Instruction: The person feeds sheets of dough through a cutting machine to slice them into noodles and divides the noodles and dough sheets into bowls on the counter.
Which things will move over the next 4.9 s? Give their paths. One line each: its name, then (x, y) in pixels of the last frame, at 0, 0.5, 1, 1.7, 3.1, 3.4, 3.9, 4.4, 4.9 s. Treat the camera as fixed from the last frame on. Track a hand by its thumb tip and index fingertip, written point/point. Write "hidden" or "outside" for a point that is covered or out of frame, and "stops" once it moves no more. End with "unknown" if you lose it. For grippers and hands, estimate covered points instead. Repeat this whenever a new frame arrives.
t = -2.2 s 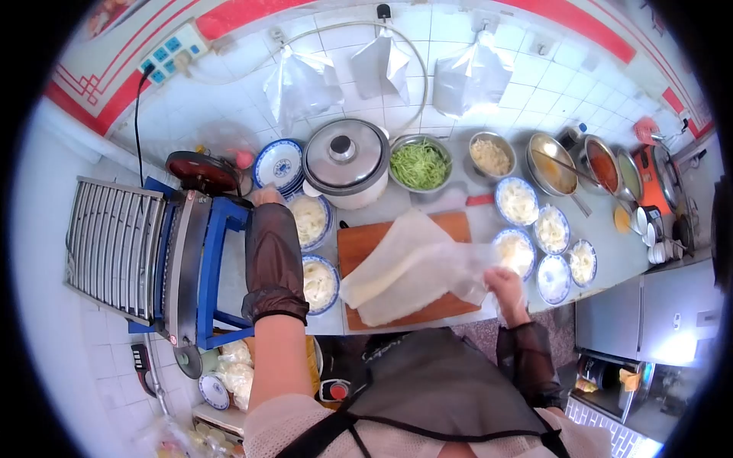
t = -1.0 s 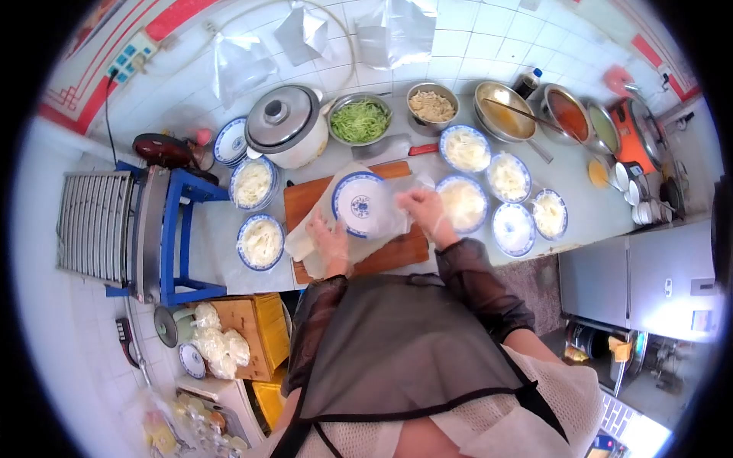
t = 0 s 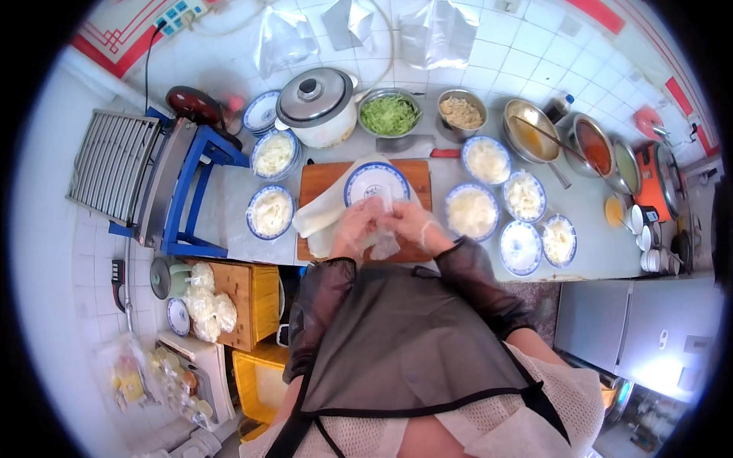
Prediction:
blue-and-white bowl: (377, 188) (377, 188) (377, 188) (385, 199) (463, 106) stops
clear plastic bag: (381, 228) (386, 232) (379, 213) (379, 204) (464, 109) stops
white dough sheet: (326, 212) (326, 212) (326, 212) (326, 212) (352, 196) (350, 197) (341, 204) (307, 202) (213, 204)
left hand: (376, 201)/(379, 204) (380, 210)/(377, 212) (348, 221)/(345, 226) (355, 172)/(377, 170) (386, 198)/(389, 201) (367, 198)/(371, 198) (355, 190)/(357, 193) (202, 217)/(206, 208) (91, 227)/(93, 212)
right hand: (382, 218)/(385, 223) (389, 218)/(395, 219) (401, 184)/(405, 184) (421, 199)/(414, 204) (393, 201)/(400, 201) (405, 191)/(402, 194) (373, 190)/(375, 192) (396, 179)/(390, 179) (408, 186)/(410, 185)

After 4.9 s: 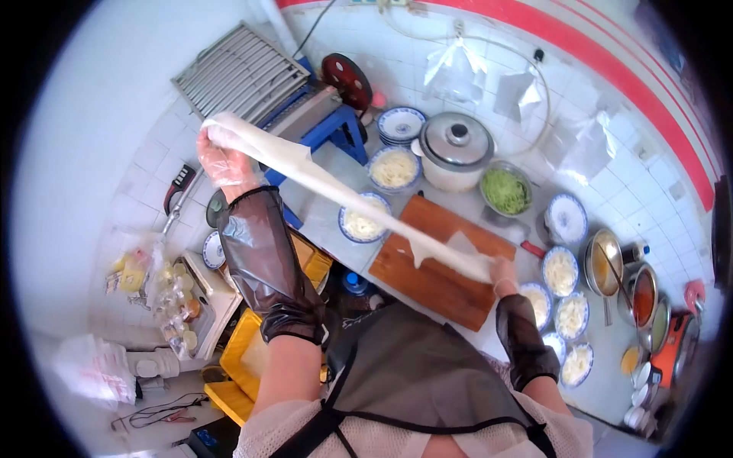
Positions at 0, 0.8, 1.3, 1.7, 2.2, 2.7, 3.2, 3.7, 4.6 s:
white dough sheet: (338, 190) (259, 122) (237, 75) (246, 80) (249, 84) (254, 90) (261, 97) (269, 101) (278, 110)
left hand: (203, 133)/(213, 121) (182, 104)/(181, 113) (181, 55)/(175, 65) (192, 58)/(186, 65) (197, 67)/(192, 72) (206, 80)/(201, 83) (219, 89)/(213, 94) (233, 102)/(226, 107) (244, 123)/(240, 124)
right hand: (495, 263)/(496, 263) (276, 37)/(276, 38) (250, 5)/outside (253, 10)/(261, 8) (257, 18)/(267, 13) (260, 32)/(272, 32) (269, 48)/(283, 44) (278, 61)/(290, 58) (294, 83)/(297, 78)

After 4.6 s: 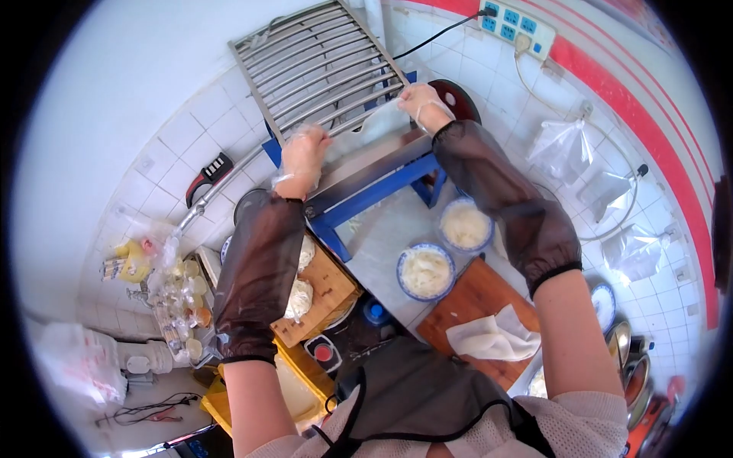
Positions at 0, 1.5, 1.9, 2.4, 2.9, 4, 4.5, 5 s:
bunch of cut noodles: hidden hidden (497, 230) (628, 282) (601, 308) (601, 308) (596, 303) (603, 309)
left hand: (330, 141)/(323, 139) (380, 214)/(389, 211) (503, 233)/(497, 222) (629, 284)/(626, 273) (599, 316)/(603, 310) (395, 244)/(393, 242) (419, 268)/(417, 265) (616, 304)/(614, 301)
right hand: (399, 104)/(403, 98) (381, 211)/(382, 209) (510, 238)/(507, 234) (632, 291)/(635, 283) (615, 315)/(613, 308) (550, 351)/(553, 347) (611, 288)/(615, 288) (616, 318)/(617, 314)

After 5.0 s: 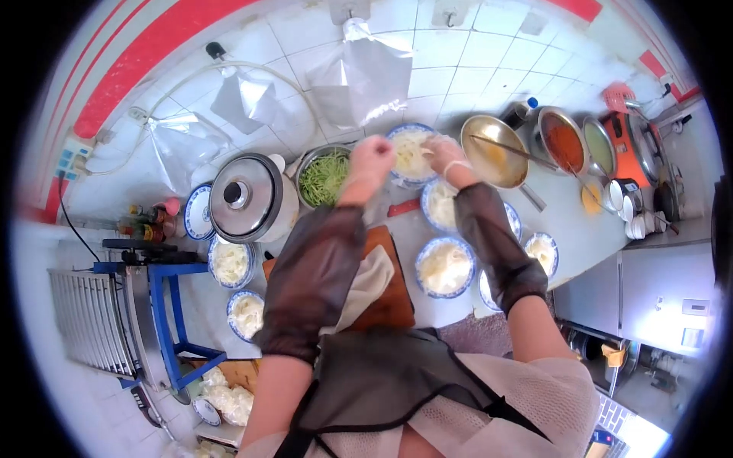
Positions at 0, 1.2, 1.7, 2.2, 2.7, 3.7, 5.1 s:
white dough sheet: (366, 286) (174, 386) (90, 367) (93, 344) (95, 348) (107, 336) (122, 350)
left hand: (390, 158)/(387, 156) (139, 433)/(126, 425) unknown
right hand: (430, 149)/(427, 143) (148, 368)/(131, 358) (45, 320)/(43, 304) (54, 310)/(50, 289) (58, 308)/(56, 295) (81, 300)/(81, 289) (152, 321)/(146, 313)

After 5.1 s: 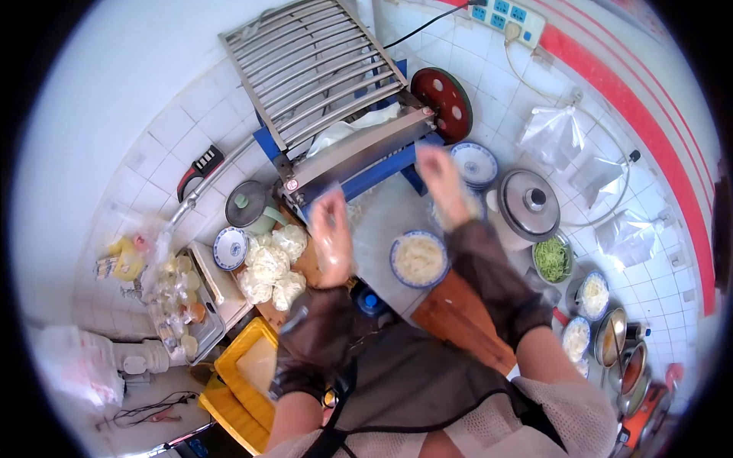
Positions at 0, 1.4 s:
left hand: (341, 201)/(337, 194) (365, 203)/(374, 197)
right hand: (417, 165)/(417, 153) (378, 203)/(376, 199)

